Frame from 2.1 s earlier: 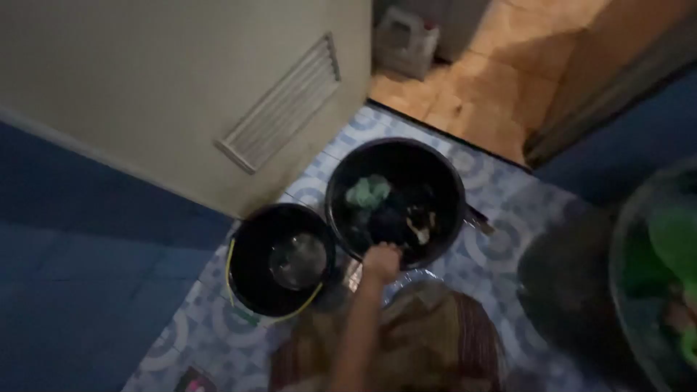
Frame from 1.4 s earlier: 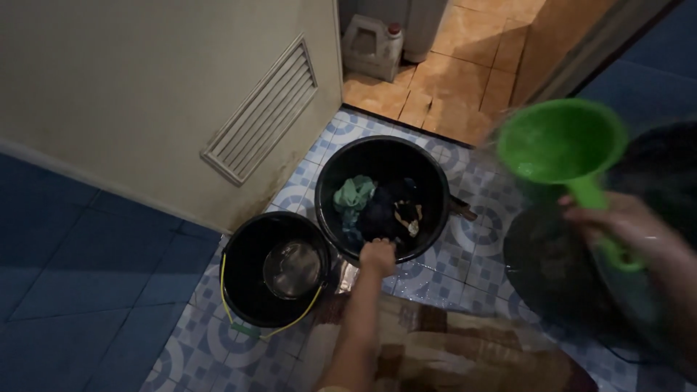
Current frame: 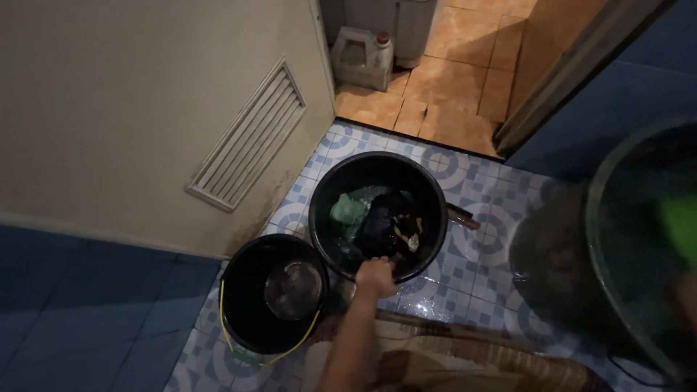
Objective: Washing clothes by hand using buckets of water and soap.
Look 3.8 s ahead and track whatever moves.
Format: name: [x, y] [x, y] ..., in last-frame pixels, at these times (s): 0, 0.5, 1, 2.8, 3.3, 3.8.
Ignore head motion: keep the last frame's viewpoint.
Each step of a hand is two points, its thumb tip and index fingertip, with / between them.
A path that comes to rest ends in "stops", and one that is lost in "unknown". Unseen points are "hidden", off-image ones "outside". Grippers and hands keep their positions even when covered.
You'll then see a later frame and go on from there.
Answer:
green plastic water dipper: hidden [641, 230] [632, 156] hidden hidden [617, 169]

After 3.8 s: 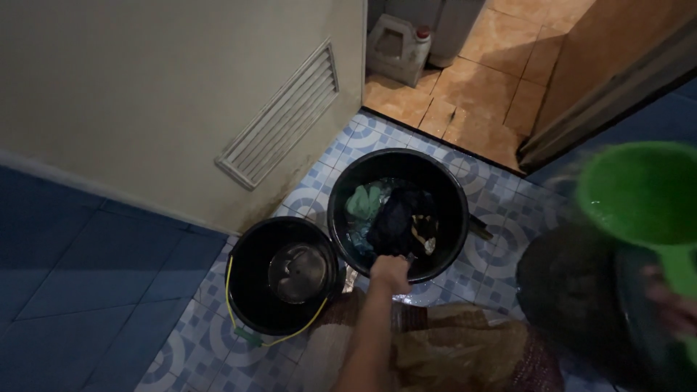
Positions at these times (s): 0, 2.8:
green plastic water dipper: [643, 198] [659, 182]

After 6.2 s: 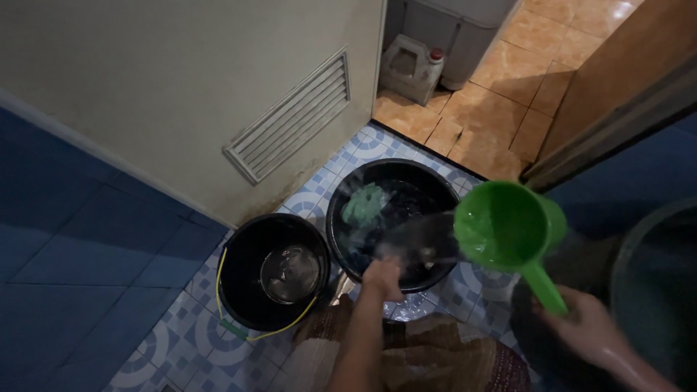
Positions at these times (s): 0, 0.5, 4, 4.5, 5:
green plastic water dipper: [506, 226] [508, 168] hidden hidden hidden
right hand: [544, 313]/[541, 302] [520, 256]/[525, 244] unknown

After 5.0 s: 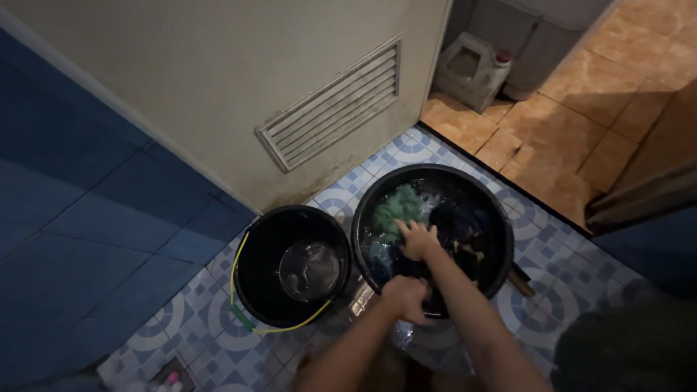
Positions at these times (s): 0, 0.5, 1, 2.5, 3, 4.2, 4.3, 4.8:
green garment: [396, 210] [419, 229] [435, 204] [423, 289] [401, 260] [417, 226] [413, 222] [412, 236]
left hand: [432, 328]/[426, 302] [431, 286]/[422, 282] [429, 277]/[411, 252] [397, 294]/[399, 263] [373, 244]/[376, 227] [399, 186]/[388, 155] [389, 180]/[382, 157] [419, 200]/[423, 177]
right hand: [402, 251]/[398, 220] [411, 240]/[406, 232] [437, 199]/[435, 168] [542, 219]/[522, 238] [480, 237]/[485, 233] [426, 230]/[431, 219] [435, 226]/[437, 220] [425, 222]/[437, 216]

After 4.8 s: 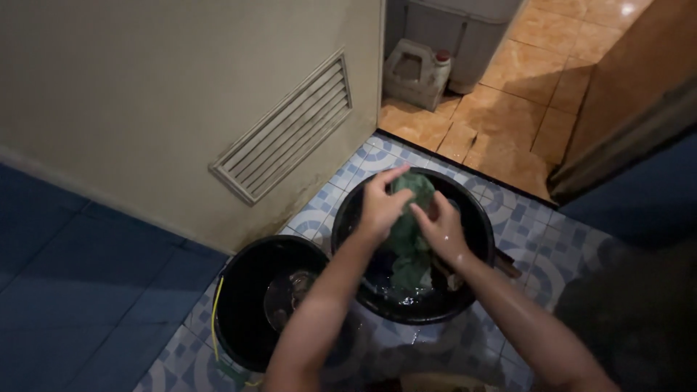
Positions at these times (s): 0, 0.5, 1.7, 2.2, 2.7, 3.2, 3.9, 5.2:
green garment: [411, 223] [429, 208] [400, 224] [423, 194] [457, 171] [464, 175] [475, 180] [435, 221]
left hand: [409, 190]/[407, 169] [344, 179]/[356, 179] [407, 234]/[391, 218] [388, 201]/[379, 185] [426, 174]/[408, 154] [406, 261]/[395, 240] [472, 181]/[477, 159] [430, 229]/[451, 226]
right hand: [416, 210]/[425, 203] [506, 174]/[506, 175] [397, 238]/[396, 226] [473, 171]/[453, 167] [492, 126]/[483, 98] [405, 261]/[406, 254] [426, 200]/[467, 166] [439, 208]/[423, 194]

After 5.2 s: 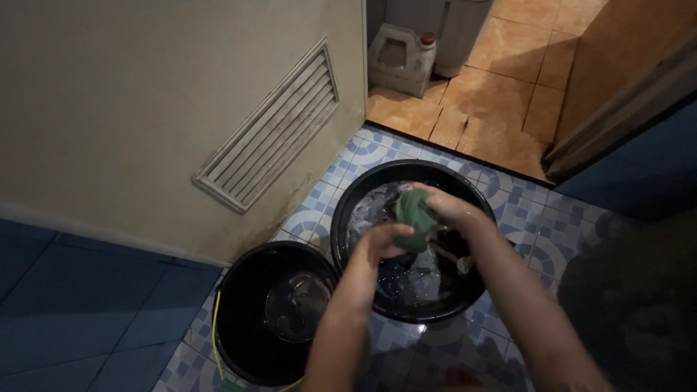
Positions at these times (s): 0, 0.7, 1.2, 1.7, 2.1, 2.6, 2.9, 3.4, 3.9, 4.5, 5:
green garment: [414, 218] [414, 201] [415, 204] [404, 209] [284, 274] [305, 304] [304, 306] [294, 306] [272, 320] [214, 365] [214, 365]
dark navy garment: [395, 269] [395, 269] [395, 269] [395, 269] [395, 269] [373, 241] [372, 241] [335, 255] [321, 266] [237, 309] [172, 352]
left hand: [409, 228]/[431, 221] [430, 231]/[419, 212] [431, 223]/[418, 209] [416, 231]/[407, 214] [279, 293]/[274, 269] [300, 304]/[292, 285] [311, 319]/[304, 290] [301, 305]/[297, 290] [277, 297]/[275, 301] [281, 280]/[274, 275] [368, 232]/[370, 215]
right hand: [417, 204]/[400, 191] [399, 197]/[408, 191] [404, 198]/[411, 194] [398, 199]/[403, 184] [385, 208]/[385, 198] [372, 244]/[373, 223] [373, 243]/[373, 222] [373, 239]/[372, 225] [380, 237]/[380, 222] [386, 182]/[390, 186] [402, 152]/[400, 153]

